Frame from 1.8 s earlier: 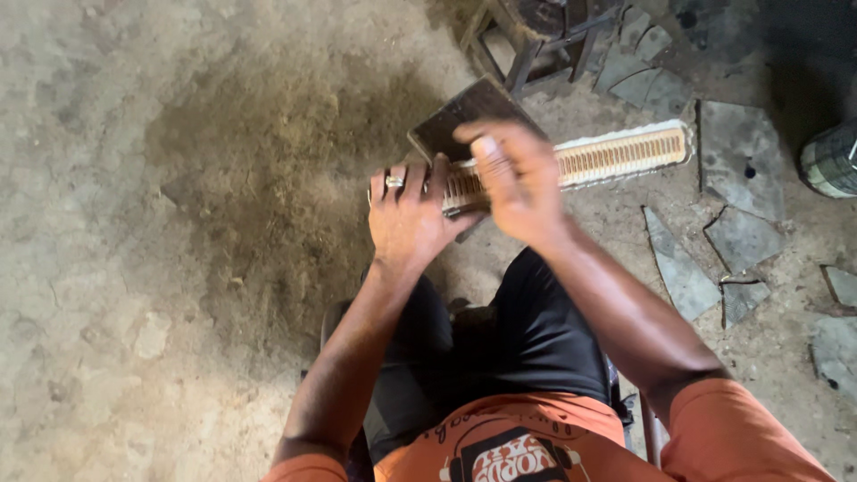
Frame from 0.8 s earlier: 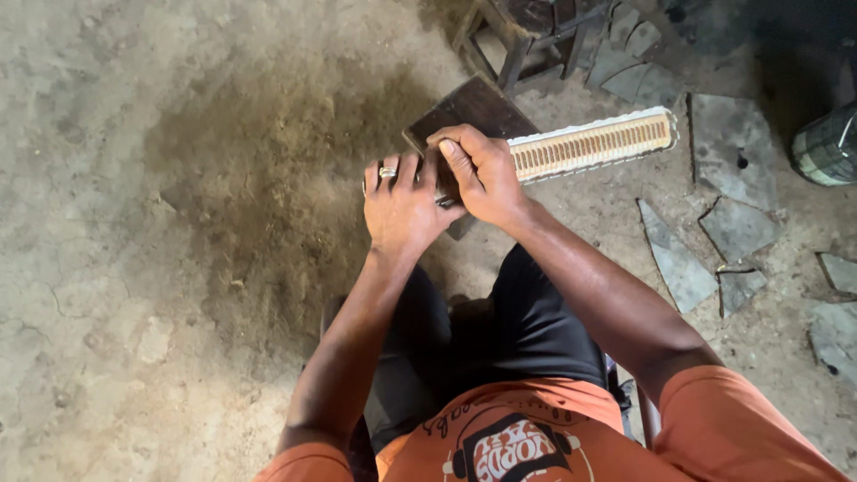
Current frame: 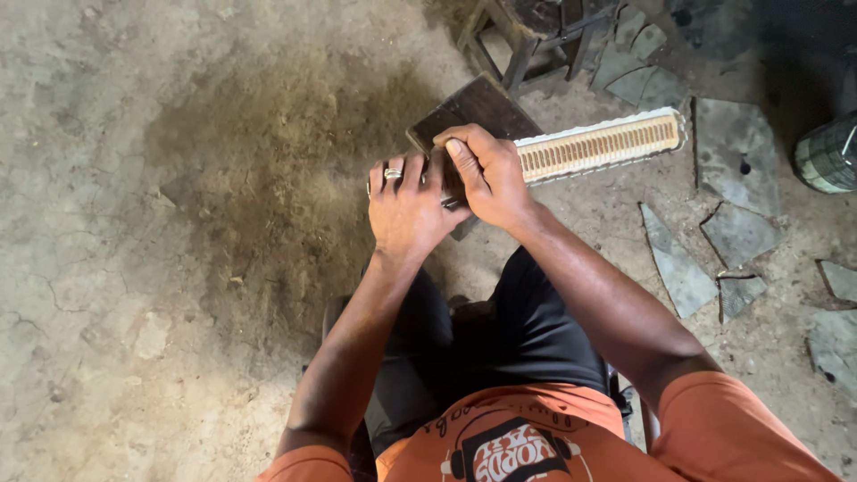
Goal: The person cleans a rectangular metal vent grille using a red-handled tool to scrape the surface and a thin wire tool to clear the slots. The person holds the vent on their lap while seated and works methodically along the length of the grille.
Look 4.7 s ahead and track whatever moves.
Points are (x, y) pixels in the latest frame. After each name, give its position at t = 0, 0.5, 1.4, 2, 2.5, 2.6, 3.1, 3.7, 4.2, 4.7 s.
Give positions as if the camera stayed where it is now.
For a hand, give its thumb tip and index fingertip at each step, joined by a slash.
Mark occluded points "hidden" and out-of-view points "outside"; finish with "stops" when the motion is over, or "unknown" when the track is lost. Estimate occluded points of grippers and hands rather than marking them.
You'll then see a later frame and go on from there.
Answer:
thin brass-colored wire rod: hidden hidden hidden hidden hidden hidden hidden hidden (638, 141) (620, 154)
left hand: (467, 198)/(437, 151) (483, 206)/(438, 152) (480, 207)/(436, 154) (475, 200)/(442, 151) (467, 195)/(441, 159) (467, 202)/(443, 159) (483, 210)/(440, 156) (481, 207)/(437, 153) (487, 214)/(449, 158) (486, 216)/(447, 162)
right hand: (452, 143)/(442, 139) (506, 104)/(487, 96) (482, 111)/(465, 111) (468, 142)/(456, 133) (456, 154)/(448, 151) (461, 157)/(452, 155) (508, 135)/(490, 128) (509, 113)/(494, 104) (805, 61)/(767, 124) (839, 43)/(783, 132)

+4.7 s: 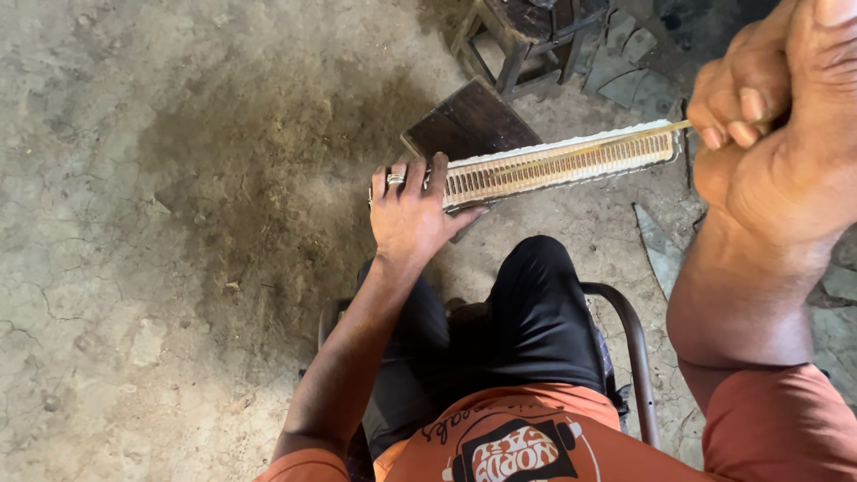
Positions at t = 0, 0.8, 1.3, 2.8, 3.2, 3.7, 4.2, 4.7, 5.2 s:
long rectangular slotted metal grille: (525, 170) (523, 167) (526, 167) (502, 164) (497, 171) (503, 164) stops
red-handled scraping tool: hidden hidden hidden (441, 177) (441, 171) (446, 163) (454, 173) (457, 161) (456, 166)
left hand: (480, 211)/(440, 158) (480, 211)/(439, 158) (481, 210)/(440, 156) (454, 194)/(450, 149) (449, 186)/(437, 138) (460, 176)/(447, 130) (459, 184)/(468, 148) (462, 175)/(466, 131) (460, 180)/(463, 133)
right hand: (819, 26)/(768, 116) (819, 37)/(757, 134) (808, 26)/(734, 95) (465, 213)/(475, 144) (467, 212)/(478, 144) (471, 210)/(484, 140) stops

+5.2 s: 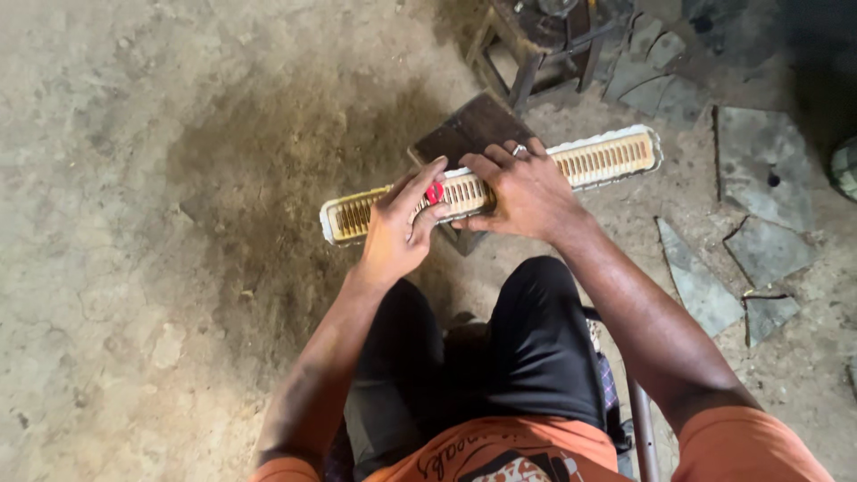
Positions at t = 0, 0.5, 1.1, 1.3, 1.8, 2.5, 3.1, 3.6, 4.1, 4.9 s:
red-handled scraping tool: (434, 193) (427, 181) (448, 187) (443, 198) (445, 199) (447, 193) (445, 180) (439, 182) (436, 192) (433, 183)
left hand: (441, 206)/(439, 161) (436, 194)/(429, 154) (454, 204)/(453, 157) (451, 206)/(454, 169) (451, 209)/(457, 172) (451, 204)/(454, 167) (446, 194)/(454, 154) (446, 201)/(440, 154) (440, 204)/(443, 164) (445, 191)/(437, 143)

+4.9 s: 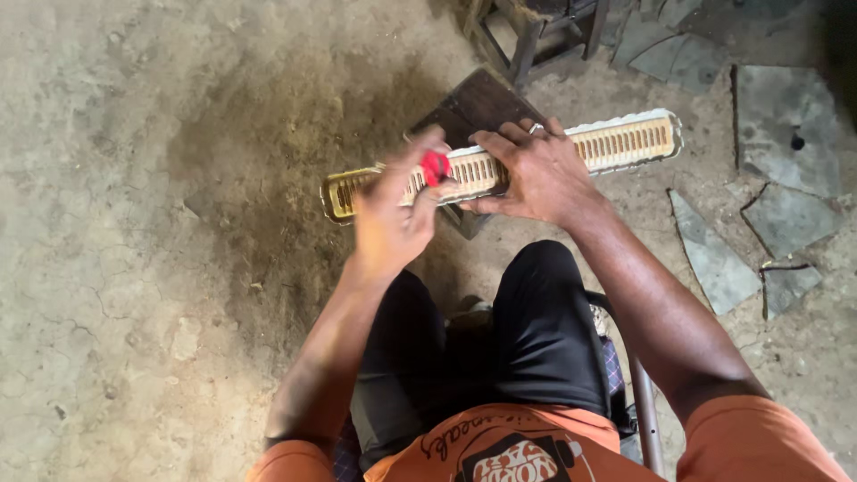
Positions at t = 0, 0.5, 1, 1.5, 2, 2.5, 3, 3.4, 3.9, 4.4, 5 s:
red-handled scraping tool: (435, 167) (460, 166) (439, 165) (443, 177) (449, 177) (430, 163) (441, 171) (447, 167) (405, 154) (452, 184) (416, 150)
left hand: (449, 175)/(437, 124) (468, 182)/(459, 137) (454, 182)/(425, 124) (444, 187)/(443, 149) (454, 187)/(452, 146) (449, 178)/(422, 125) (439, 183)/(443, 142) (456, 175)/(449, 132) (423, 172)/(393, 123) (462, 196)/(452, 154) (431, 162)/(408, 115)

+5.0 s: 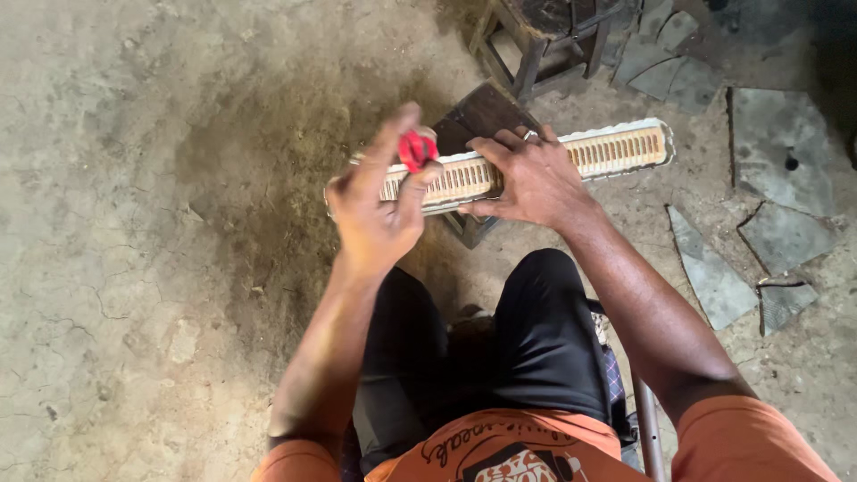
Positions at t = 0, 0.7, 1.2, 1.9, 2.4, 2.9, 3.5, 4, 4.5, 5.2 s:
red-handled scraping tool: (418, 150) (447, 185) (444, 170) (428, 154) (443, 179) (453, 177) (435, 163) (443, 167) (436, 168) (440, 180)
left hand: (431, 162)/(410, 115) (444, 196)/(447, 160) (454, 180)/(441, 134) (443, 174)/(420, 127) (444, 191)/(445, 155) (453, 188)/(451, 146) (442, 175)/(436, 132) (448, 181)/(442, 142) (453, 186)/(430, 137) (453, 205)/(430, 153)

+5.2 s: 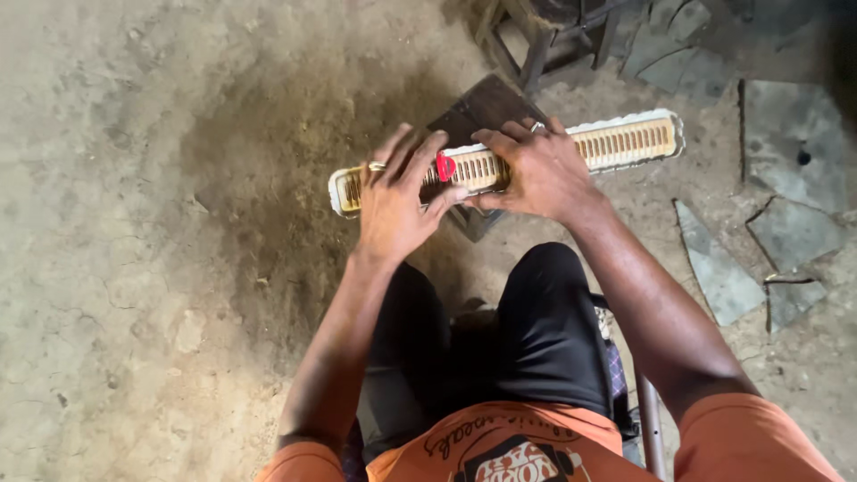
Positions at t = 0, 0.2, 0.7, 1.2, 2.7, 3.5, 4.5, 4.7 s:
red-handled scraping tool: (446, 167) (448, 165) (464, 167) (486, 149) (466, 169) (484, 162) (492, 146) (466, 170)
left hand: (459, 193)/(436, 139) (467, 210)/(437, 141) (465, 212)/(440, 151) (466, 214)/(444, 147) (470, 206)/(416, 148) stops
right hand: (471, 206)/(482, 134) (476, 204)/(482, 135) (455, 193)/(445, 147) (483, 158)/(465, 119) (472, 178)/(452, 145) (465, 174)/(467, 130) (476, 159)/(482, 116) (455, 183)/(448, 151)

